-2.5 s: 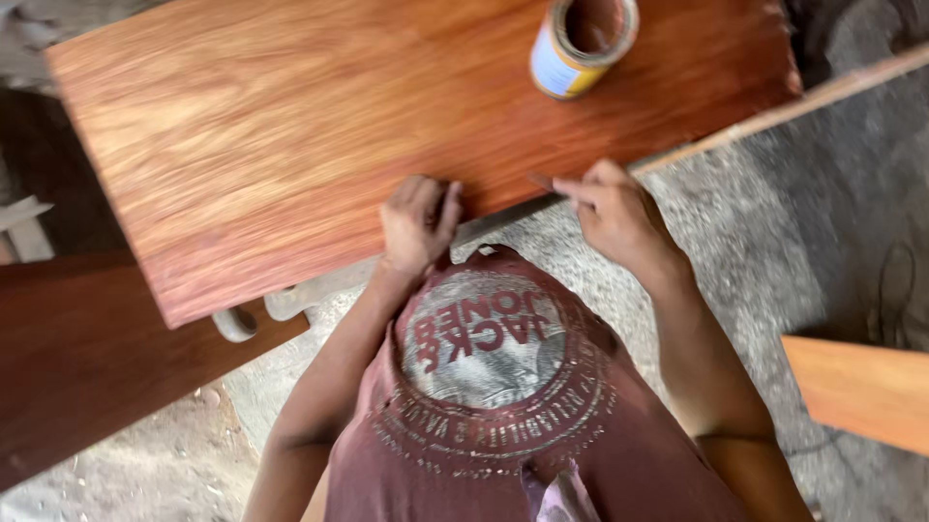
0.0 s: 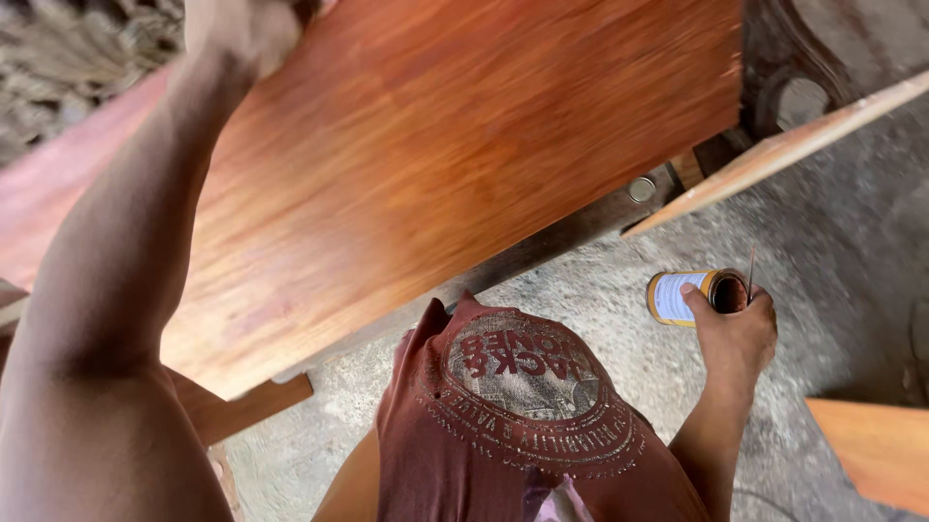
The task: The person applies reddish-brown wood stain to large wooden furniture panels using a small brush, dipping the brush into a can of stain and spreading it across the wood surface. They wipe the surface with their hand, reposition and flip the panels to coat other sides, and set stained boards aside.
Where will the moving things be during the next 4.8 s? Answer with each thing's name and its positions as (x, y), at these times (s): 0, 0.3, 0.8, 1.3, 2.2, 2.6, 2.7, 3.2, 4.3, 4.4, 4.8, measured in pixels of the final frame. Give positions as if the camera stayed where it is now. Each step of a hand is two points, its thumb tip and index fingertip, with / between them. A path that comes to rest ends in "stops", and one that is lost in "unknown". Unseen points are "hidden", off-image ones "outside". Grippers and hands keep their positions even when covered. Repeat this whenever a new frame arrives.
large reddish-brown wooden panel: (406, 152) (404, 184) (408, 193) (408, 164) stops
open yellow can of stain: (697, 296) (708, 326) (665, 237) (506, 130) (465, 138) stops
thin metal applicator blade: (750, 281) (771, 312) (724, 196) (499, 89) (311, 224) (217, 238) (214, 242) (218, 237) (202, 233) (201, 248) (199, 230)
left hand: (335, 8)/outside (360, 47)/(321, 57) (394, 136)/(384, 125) (405, 282)/(358, 259) (224, 352)/(176, 352) (217, 338)/(167, 340) (220, 336)/(170, 336) (222, 334)/(175, 334) (226, 328)/(188, 328) stops
right hand: (687, 292)/(747, 291) (696, 321)/(757, 328) (650, 239)/(713, 216) (501, 155)/(520, 84) (341, 226)/(318, 220) (245, 236)/(222, 235) (246, 237)/(221, 237) (247, 236)/(226, 235) (231, 238)/(212, 237) (230, 240)/(211, 241) (219, 213)/(198, 214)

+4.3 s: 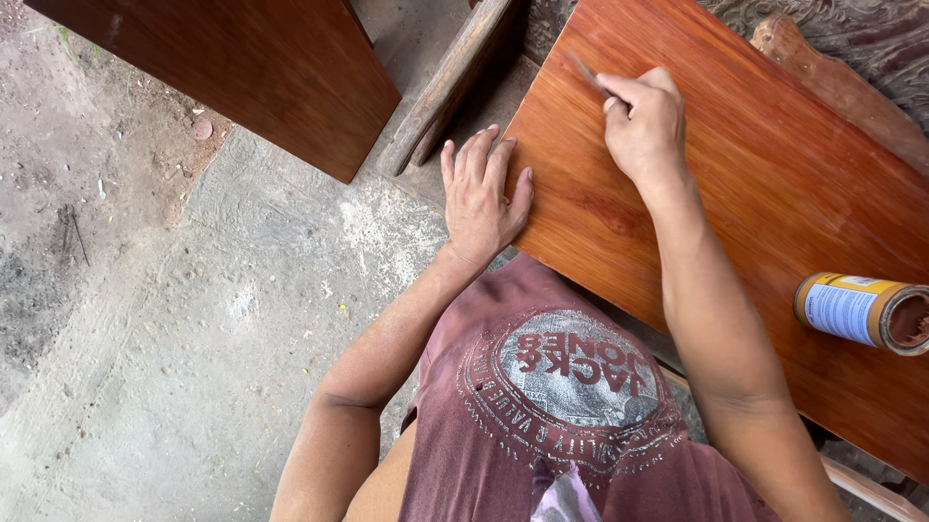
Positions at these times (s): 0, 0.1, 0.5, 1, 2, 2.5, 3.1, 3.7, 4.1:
open yellow can of stain: (865, 312) (865, 312) (865, 312) (865, 312) (865, 312) (865, 312) (818, 281) (823, 285) (838, 290)
thin metal applicator blade: (592, 77) (574, 84) (578, 60) (641, 186) (701, 337) (830, 425) outside outside (885, 329)
left hand: (526, 175)/(510, 139) (528, 175)/(511, 140) (528, 174)/(514, 143) (403, 160)/(392, 137) (523, 189)/(524, 190) (758, 334)/(787, 272) (780, 309)/(782, 244) (787, 313)/(785, 248) (801, 318)/(797, 251)
right hand: (602, 110)/(594, 90) (599, 112)/(588, 91) (610, 74)/(601, 52) (663, 213)/(654, 197) (710, 366)/(714, 342) (830, 454)/(841, 436) outside (922, 374)/(925, 364) (888, 362)/(898, 340)

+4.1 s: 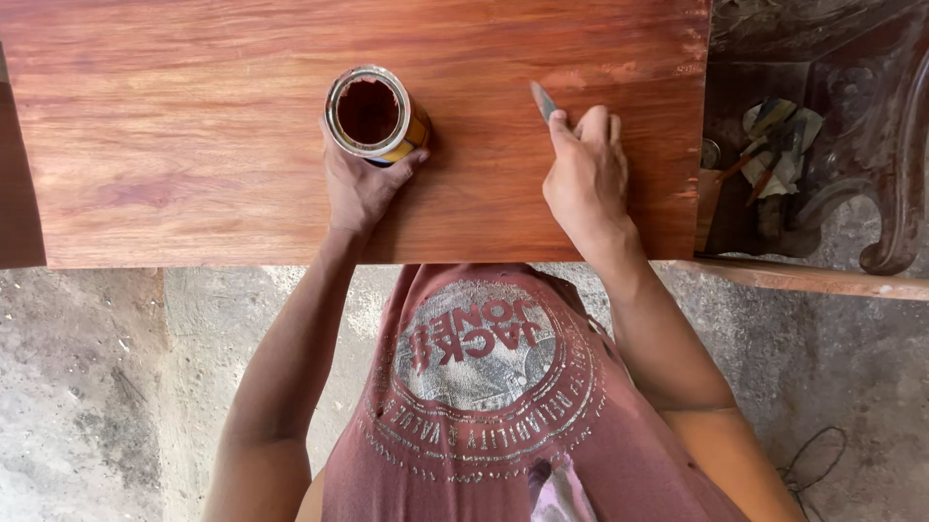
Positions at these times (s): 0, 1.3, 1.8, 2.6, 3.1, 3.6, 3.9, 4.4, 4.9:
open yellow can of stain: (376, 116) (408, 125) (419, 145) (366, 101) (376, 96) (380, 94) (380, 95) (376, 101) (370, 101)
thin metal applicator blade: (546, 104) (532, 106) (463, 164) (628, 39) (528, 11) outside outside (698, 43) (699, 44)
left hand: (427, 155)/(355, 100) (434, 160)/(361, 97) (435, 163)/(373, 107) (420, 136)/(341, 86) (428, 132)/(349, 82) (431, 134)/(350, 77) (434, 135)/(353, 79) (430, 138)/(353, 89) (423, 141)/(347, 92)
right hand: (576, 135)/(571, 105) (582, 136)/(569, 115) (513, 177)/(498, 157) (650, 78)/(646, 58) outside outside outside (716, 80)/(714, 48) (716, 89)/(723, 60)

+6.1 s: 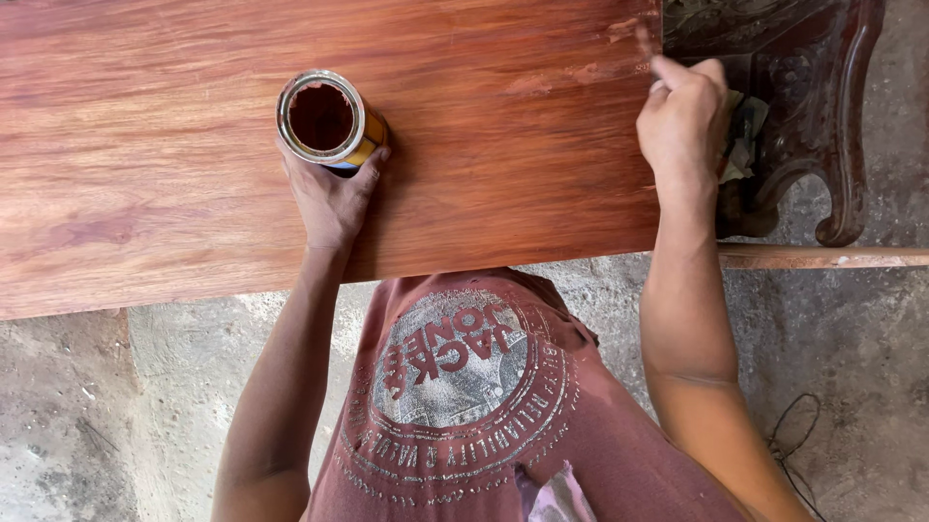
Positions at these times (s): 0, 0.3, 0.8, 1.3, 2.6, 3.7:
open yellow can of stain: (330, 120) (328, 120) (329, 121) (315, 129) (316, 125) (378, 227)
thin metal applicator blade: (649, 48) (653, 28) (655, 31) (663, 173) (617, 211) (515, 177)
left hand: (385, 152)/(302, 112) (384, 152)/(299, 112) (383, 155)/(308, 112) (374, 158)/(299, 115) (372, 151)/(299, 114) (416, 262)/(349, 193)
right hand: (665, 85)/(660, 63) (662, 65)/(660, 41) (661, 76)/(654, 56) (682, 200)/(684, 180) (625, 251)/(616, 229) (541, 191)/(533, 172)

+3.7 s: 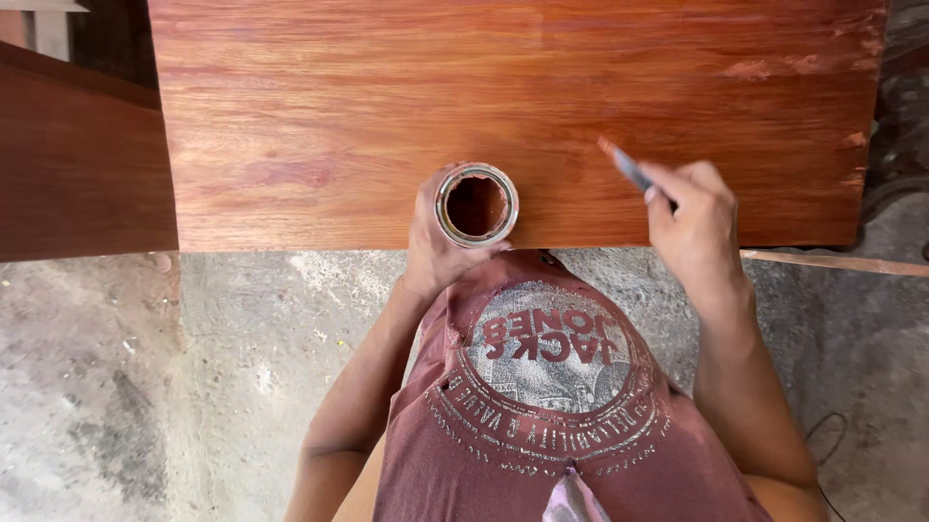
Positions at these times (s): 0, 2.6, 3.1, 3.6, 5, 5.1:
open yellow can of stain: (476, 206) hidden outside outside stops
thin metal applicator blade: (630, 168) hidden hidden outside outside outside
left hand: (511, 247)/(450, 166) outside (374, 248)/(362, 237) (392, 134)/(360, 109) (414, 145)/(391, 118) (415, 146)/(394, 120)

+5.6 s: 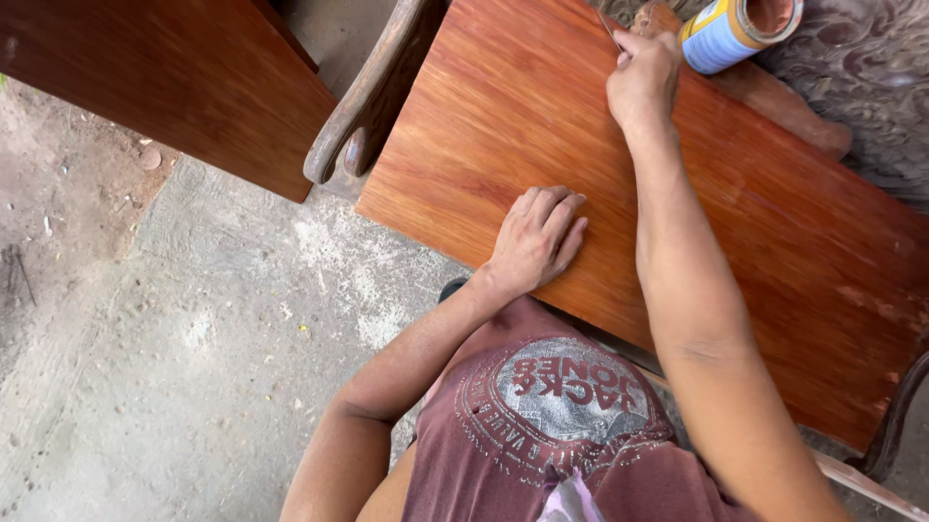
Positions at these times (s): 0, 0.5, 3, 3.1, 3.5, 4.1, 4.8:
large reddish-brown wooden panel: (646, 215) (646, 215) (542, 203) (522, 169) (664, 393) outside outside
thin metal applicator blade: (610, 30) (609, 27) hidden hidden outside hidden hidden
left hand: (581, 222)/(580, 195) (581, 218)/(579, 191) (339, 252)/(347, 227) (253, 201)/(257, 169) (417, 236)/(394, 167) outside outside
right hand: (621, 44)/(613, 19) (622, 46)/(608, 21) (664, 149)/(724, 126) (691, 172)/(757, 160) (756, 488)/(785, 468) outside outside

